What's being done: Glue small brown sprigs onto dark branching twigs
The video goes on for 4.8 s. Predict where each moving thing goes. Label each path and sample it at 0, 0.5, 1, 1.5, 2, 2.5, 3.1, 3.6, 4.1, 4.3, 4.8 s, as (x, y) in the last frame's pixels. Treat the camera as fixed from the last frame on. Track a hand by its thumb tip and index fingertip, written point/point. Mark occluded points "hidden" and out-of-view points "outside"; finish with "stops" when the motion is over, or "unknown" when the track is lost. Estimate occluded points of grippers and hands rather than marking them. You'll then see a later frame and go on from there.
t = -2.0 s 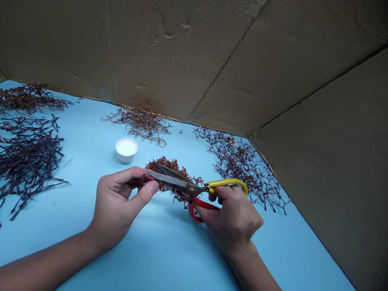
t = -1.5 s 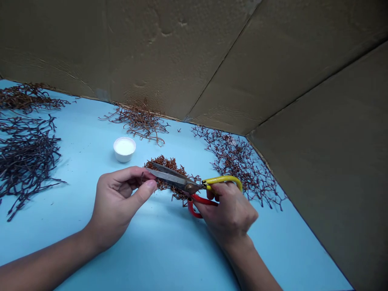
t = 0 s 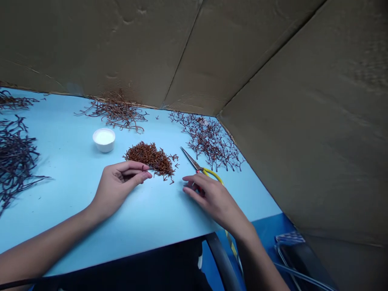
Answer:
dark branching twig: (149, 170) (143, 162) (101, 123) (105, 128) (111, 123) (114, 123) (94, 110) (95, 102) (118, 125) (104, 120) (107, 123)
left hand: (150, 173)/(148, 169) (142, 163)/(143, 161) (97, 123)/(98, 124) (101, 128)/(100, 127) (108, 122)/(106, 122) (111, 121)/(109, 121) (94, 110)/(88, 110) (92, 98)/(99, 110) (106, 119)/(107, 117) (94, 121)/(95, 111) (91, 117)/(93, 126)
right hand: (187, 185)/(184, 180) (188, 186)/(186, 180) (193, 183)/(193, 179) (193, 182)/(193, 179) (193, 182)/(193, 179) (194, 182)/(194, 180) (196, 183)/(195, 180) (202, 178)/(199, 174) (126, 118)/(134, 139) (118, 119)/(128, 135) (122, 118)/(121, 124)

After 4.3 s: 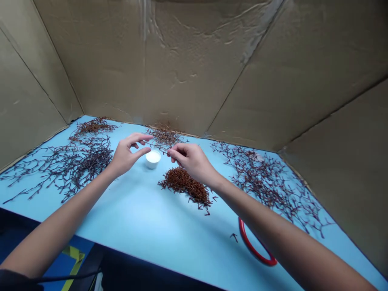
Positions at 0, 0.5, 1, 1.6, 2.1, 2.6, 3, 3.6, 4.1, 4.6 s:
dark branching twig: (159, 148) (158, 149) (158, 150) (160, 148) (158, 151) (156, 152) (155, 152) (156, 149) (182, 158) (196, 169)
left hand: (153, 148)/(154, 141) (149, 144)/(148, 150) (151, 146)/(150, 150) (151, 145)/(151, 147) (150, 150)/(151, 151) (147, 148)/(148, 148) (146, 149)/(148, 149) (147, 147)/(147, 147) (167, 161)/(169, 153) (184, 173)/(183, 167)
right hand: (168, 149)/(173, 161) (169, 147)/(167, 151) (167, 149)/(165, 151) (169, 149)/(167, 150) (168, 154)/(165, 155) (166, 154)/(163, 154) (165, 155)/(162, 155) (167, 153)/(164, 153) (198, 158)/(196, 159) (210, 167)/(207, 169)

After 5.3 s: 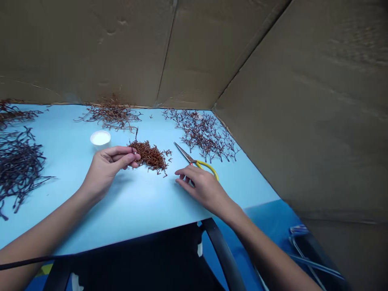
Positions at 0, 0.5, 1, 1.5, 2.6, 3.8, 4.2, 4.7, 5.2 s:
dark branching twig: (135, 144) (149, 165) (147, 155) stops
small brown sprig: (173, 176) (163, 170) (149, 158) (148, 163) stops
left hand: (138, 154)/(135, 152) (144, 160)/(140, 163) (144, 162)/(142, 164) (146, 164)/(144, 167) stops
right hand: (178, 179)/(175, 176) (164, 169)/(162, 170) (147, 153)/(147, 159) (146, 156)/(146, 162) stops

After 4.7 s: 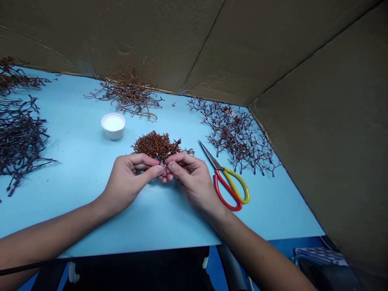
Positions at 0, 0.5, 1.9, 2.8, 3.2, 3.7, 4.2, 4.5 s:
dark branching twig: (170, 154) (170, 155) (170, 162) (173, 164) stops
left hand: (165, 167)/(164, 171) (165, 167)/(163, 170) (170, 173)/(162, 179) (171, 174)/(165, 184) stops
right hand: (167, 163)/(166, 163) (167, 161)/(164, 161) (186, 155)/(184, 156) (181, 163)/(181, 162) stops

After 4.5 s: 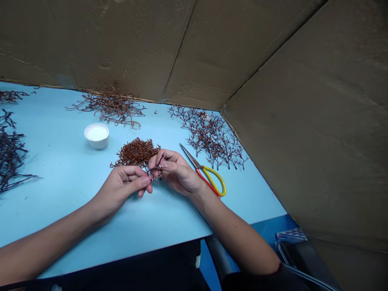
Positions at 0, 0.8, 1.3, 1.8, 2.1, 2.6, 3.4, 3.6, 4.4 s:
left hand: (154, 177)/(150, 187) (155, 180)/(149, 190) (155, 182)/(150, 192) (156, 183)/(149, 193) (156, 184)/(149, 193) (156, 184)/(149, 194) (155, 184)/(149, 191) (155, 185)/(148, 192) (153, 179)/(146, 185)
right hand: (158, 165)/(160, 165) (159, 169)/(160, 169) (158, 169)/(160, 169) (158, 169)/(161, 169) (158, 171)/(161, 171) (158, 169)/(161, 170) (158, 175)/(160, 172) (158, 176)/(160, 173) (166, 160)/(164, 159)

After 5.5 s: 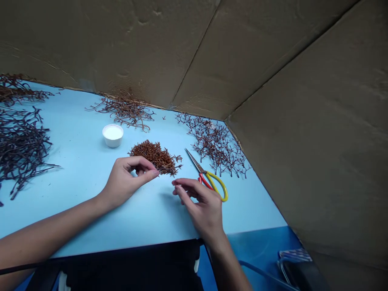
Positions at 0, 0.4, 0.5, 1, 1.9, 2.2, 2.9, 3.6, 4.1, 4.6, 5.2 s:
left hand: (158, 170)/(155, 174) (154, 175)/(155, 180) (151, 174)/(153, 179) (151, 173)/(153, 180) (152, 172)/(151, 176) (152, 171)/(151, 177) (151, 168)/(149, 174) (153, 166)/(151, 170) (150, 164)/(151, 164) (153, 167)/(152, 168) (154, 171)/(154, 172)
right hand: (176, 185)/(174, 183) (180, 175)/(176, 176) (177, 175)/(172, 176) (172, 173)/(168, 176) (170, 174)/(166, 176) (169, 175)/(164, 177) (183, 174)/(180, 170) (186, 166)/(185, 167) (186, 161)/(185, 164) (174, 167)/(174, 171) (174, 168)/(175, 172)

